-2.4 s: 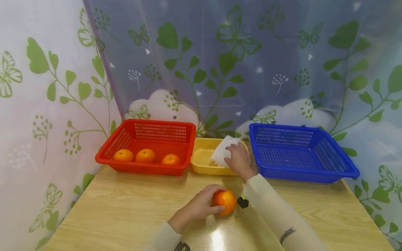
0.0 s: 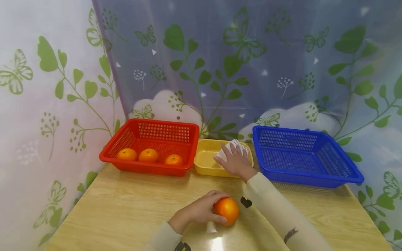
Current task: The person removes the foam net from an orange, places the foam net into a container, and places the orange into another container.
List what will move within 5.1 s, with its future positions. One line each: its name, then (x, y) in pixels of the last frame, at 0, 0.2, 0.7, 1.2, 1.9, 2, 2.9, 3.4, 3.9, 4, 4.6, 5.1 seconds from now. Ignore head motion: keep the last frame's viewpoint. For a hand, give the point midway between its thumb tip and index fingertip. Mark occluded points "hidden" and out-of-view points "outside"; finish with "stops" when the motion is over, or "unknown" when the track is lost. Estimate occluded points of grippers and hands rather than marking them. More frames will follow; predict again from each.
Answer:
orange: (226, 211) (225, 212) (221, 218) (214, 222) (209, 224) (208, 225) (188, 180) (177, 162) (160, 143) (159, 141) (162, 134) (165, 139)
left hand: (227, 203) (226, 204) (221, 211) (214, 213) (209, 214) (208, 214) (186, 170) (177, 152) (159, 135) (158, 133) (166, 130) (169, 135)
right hand: (217, 149) (213, 147) (194, 149) (187, 156) (184, 162) (184, 162) (185, 165) (186, 162) stops

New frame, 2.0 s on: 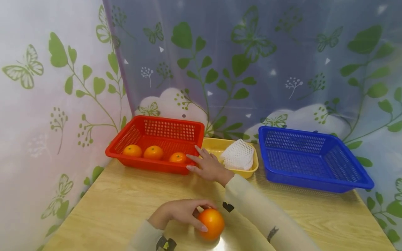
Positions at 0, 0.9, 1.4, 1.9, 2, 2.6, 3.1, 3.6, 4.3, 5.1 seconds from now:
orange: (210, 224) (192, 178) (182, 160) (165, 140) (164, 139) (167, 132) (170, 136) (171, 141) (172, 146) (172, 145)
left hand: (211, 214) (190, 168) (182, 151) (164, 133) (163, 130) (171, 128) (174, 133) (176, 138) (177, 143) (178, 142)

